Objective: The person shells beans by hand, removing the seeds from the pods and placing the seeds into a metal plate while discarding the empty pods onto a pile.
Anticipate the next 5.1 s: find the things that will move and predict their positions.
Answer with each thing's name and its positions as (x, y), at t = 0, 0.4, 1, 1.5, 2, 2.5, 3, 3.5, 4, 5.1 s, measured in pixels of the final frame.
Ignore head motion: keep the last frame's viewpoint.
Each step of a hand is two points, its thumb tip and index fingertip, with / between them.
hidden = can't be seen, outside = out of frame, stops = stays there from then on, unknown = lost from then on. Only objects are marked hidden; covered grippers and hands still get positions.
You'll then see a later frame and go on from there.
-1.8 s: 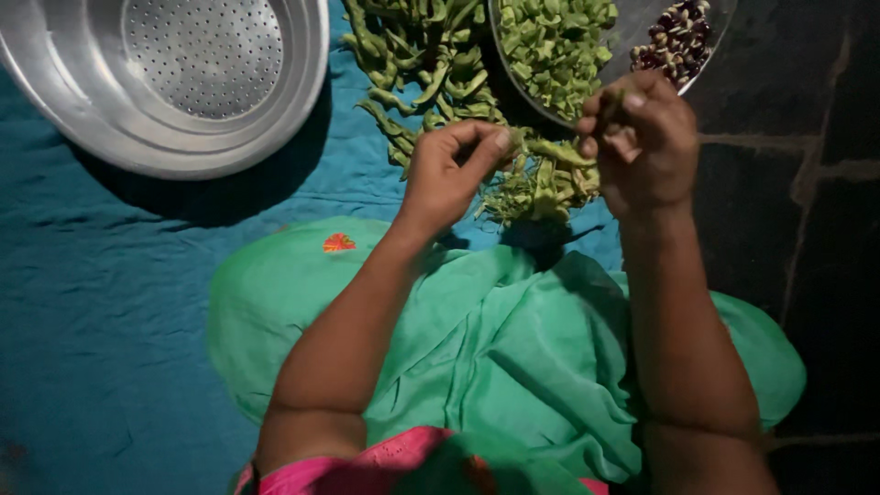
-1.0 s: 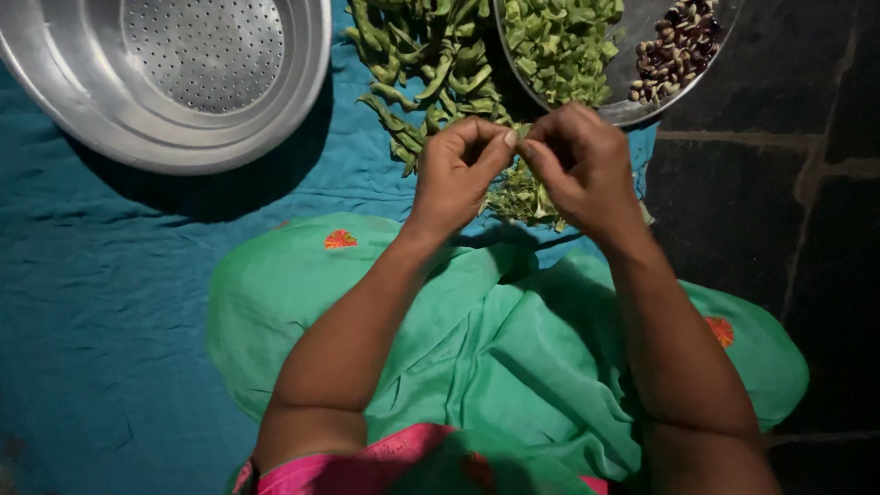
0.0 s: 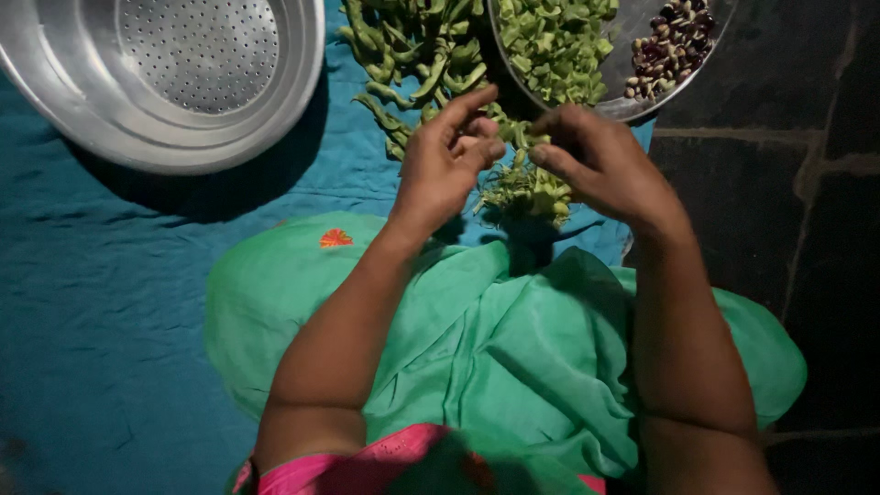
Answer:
green bean pod: (500, 135) (515, 146) (512, 156) (583, 95) (561, 131) (516, 145) (517, 141) (601, 97) (533, 149) outside
left hand: (499, 135)/(496, 87) (516, 166)/(513, 133) (510, 166)/(504, 160) (510, 133)/(522, 141) (509, 141)/(510, 97) (507, 154)/(505, 145) (510, 151)/(511, 140) (502, 134)/(516, 129) (523, 160)/(523, 135) (359, 70)/(357, 43)
right hand: (536, 162)/(542, 143) (527, 150)/(530, 134) (535, 161)/(519, 155) (586, 99)/(573, 102) (570, 106)/(566, 118) (523, 150)/(517, 133) (532, 150)/(523, 136) (606, 84)/(594, 90) (555, 130)/(533, 125) (512, 43)/(503, 25)

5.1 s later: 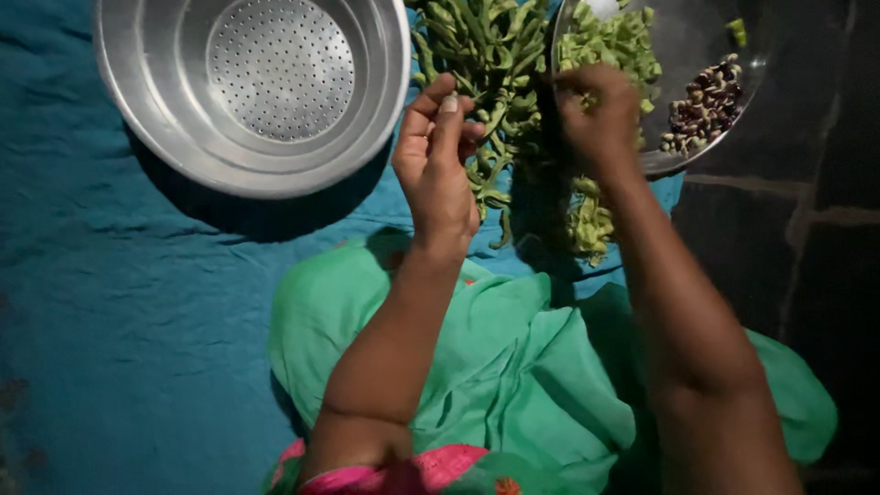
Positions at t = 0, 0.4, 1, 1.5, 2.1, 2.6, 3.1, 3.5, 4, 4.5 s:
curved green bean pod: hidden hidden (596, 180) (595, 185) (603, 175) (592, 191) (590, 200) (589, 193) (681, 158) (626, 168)
left hand: (450, 104)/(449, 83) (456, 103)/(453, 81) (573, 165)/(580, 152) (583, 183)/(583, 174) (576, 183)/(579, 177) (581, 193)/(579, 186) (581, 195)/(581, 186) (580, 192)/(581, 185) (582, 194)/(581, 186) (585, 211)/(572, 198)
right hand: (567, 93)/(560, 78) (527, 120)/(517, 108) (615, 189)/(617, 170) (604, 196)/(605, 178) (605, 193)/(621, 163) (617, 205)/(603, 181) (591, 216)/(589, 189) (588, 202)/(591, 194) (694, 160)/(678, 159) (659, 167)/(635, 174)

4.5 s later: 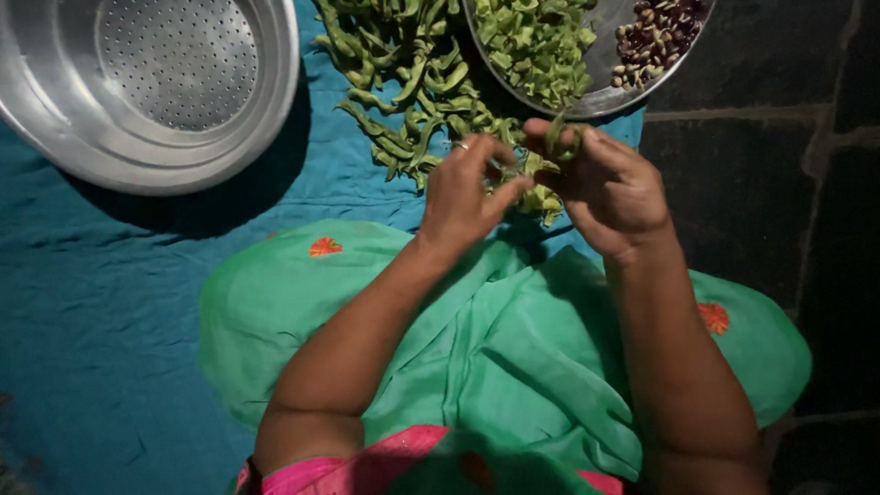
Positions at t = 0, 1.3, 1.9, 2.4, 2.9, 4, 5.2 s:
curved green bean pod: (558, 135) (531, 174) (529, 168) (585, 139) (544, 153) (544, 164) (538, 164)
left hand: (526, 185)/(511, 172) (521, 180)/(519, 169) (512, 169)/(507, 162) (496, 164)/(487, 165) (544, 183)/(546, 142) (533, 169)/(532, 162) (528, 167)/(535, 171)
right hand: (595, 129)/(568, 142) (537, 198)/(537, 179) (536, 164)/(537, 162) (620, 115)/(590, 118) (563, 144)/(557, 135) (559, 165)/(551, 153) (544, 168)/(557, 165)

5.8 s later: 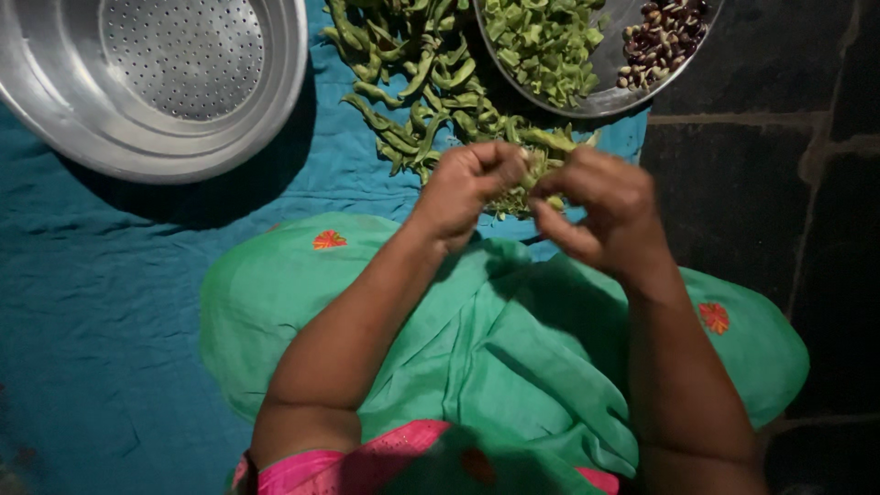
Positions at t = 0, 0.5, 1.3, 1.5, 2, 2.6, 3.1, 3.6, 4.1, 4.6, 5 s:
curved green bean pod: (529, 168) (525, 159) (506, 146) (505, 148) (520, 191) (529, 193) (531, 188) (520, 184) (535, 176) (499, 141) (517, 163)
left hand: (524, 169)/(532, 171) (510, 155)/(515, 150) (488, 136)/(498, 134) (486, 132)/(505, 125) (518, 162)/(537, 140) (529, 197)/(521, 181) (523, 183)/(532, 173) (519, 171)/(533, 163) (526, 174)/(540, 178) (488, 128)/(505, 115) (516, 171)/(526, 119)
right hand: (535, 204)/(542, 194) (529, 239)/(534, 200) (520, 218)/(531, 213) (532, 218)/(553, 215) (530, 197)/(535, 162) (534, 196)/(540, 179) (611, 151)/(605, 163) (596, 177)/(585, 161) (540, 176)/(550, 174) (493, 240)/(524, 224) (519, 187)/(529, 148)

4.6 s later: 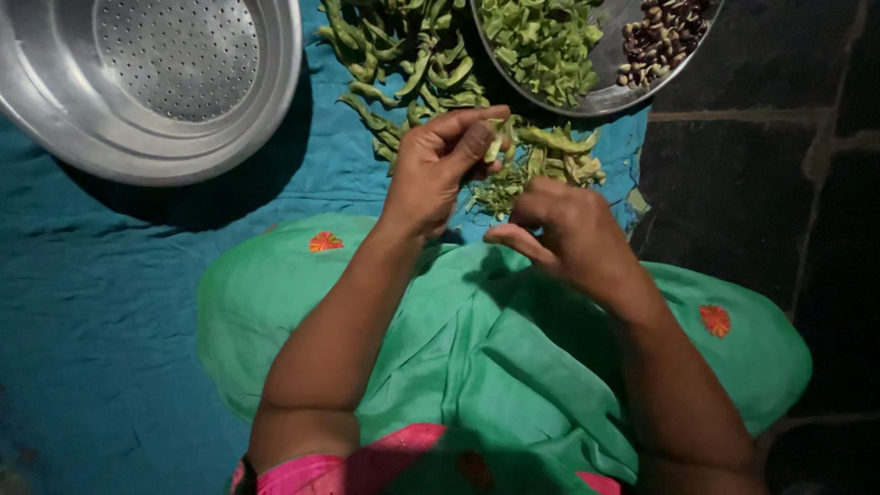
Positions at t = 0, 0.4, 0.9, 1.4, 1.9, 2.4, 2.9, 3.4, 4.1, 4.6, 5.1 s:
curved green bean pod: (495, 140) (514, 162) (527, 170) (537, 163) (601, 168) (525, 172) (523, 170) (500, 174) (502, 143) (526, 163) (536, 159)
left hand: (483, 127)/(501, 114) (513, 170)/(522, 117) (516, 175)/(528, 122) (520, 171)/(526, 126) (514, 166)/(520, 121) (517, 165)/(522, 137) (515, 169)/(521, 142) (491, 160)/(489, 142) (495, 146)/(489, 94) (514, 166)/(517, 106) (479, 130)/(472, 87)
right hand: (491, 240)/(521, 224) (515, 186)/(525, 147) (537, 169)/(534, 158) (559, 155)/(553, 152) (614, 159)/(604, 133) (528, 179)/(540, 173) (527, 173)/(540, 170) (511, 181)/(523, 178) (516, 212)/(519, 202) (562, 142)/(531, 146) (528, 153)/(534, 155)

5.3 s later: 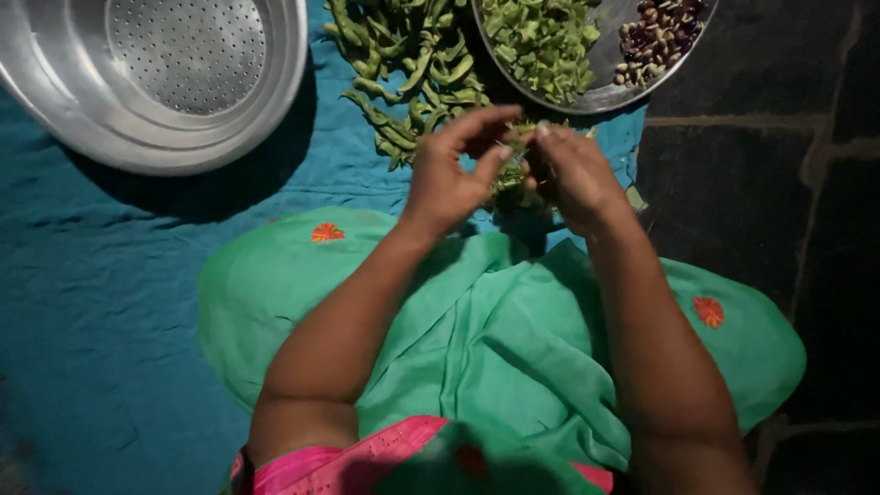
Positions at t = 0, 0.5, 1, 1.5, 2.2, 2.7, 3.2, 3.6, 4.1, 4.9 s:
small green bean pod: hidden hidden hidden hidden hidden (468, 100) (507, 122) hidden hidden hidden
flat green bean pod: hidden hidden hidden hidden hidden hidden hidden (469, 107) (477, 127) (504, 101)
left hand: (501, 147)/(508, 106) (462, 125)/(472, 91) (460, 118)/(467, 91) (413, 118)/(415, 96) (413, 119)/(407, 106) (451, 118)/(451, 81) (422, 89)/(419, 78) (465, 117)/(470, 106) (465, 98)/(463, 106) (506, 125)/(480, 90)
right hand: (542, 127)/(521, 142) (575, 116)/(547, 122) (673, 27)/(631, 8) (567, 51)/(550, 38) (467, 142)/(456, 107) (479, 114)/(476, 92) (504, 144)/(491, 105) (474, 124)/(474, 104) (480, 108)/(474, 103) (534, 66)/(542, 35)

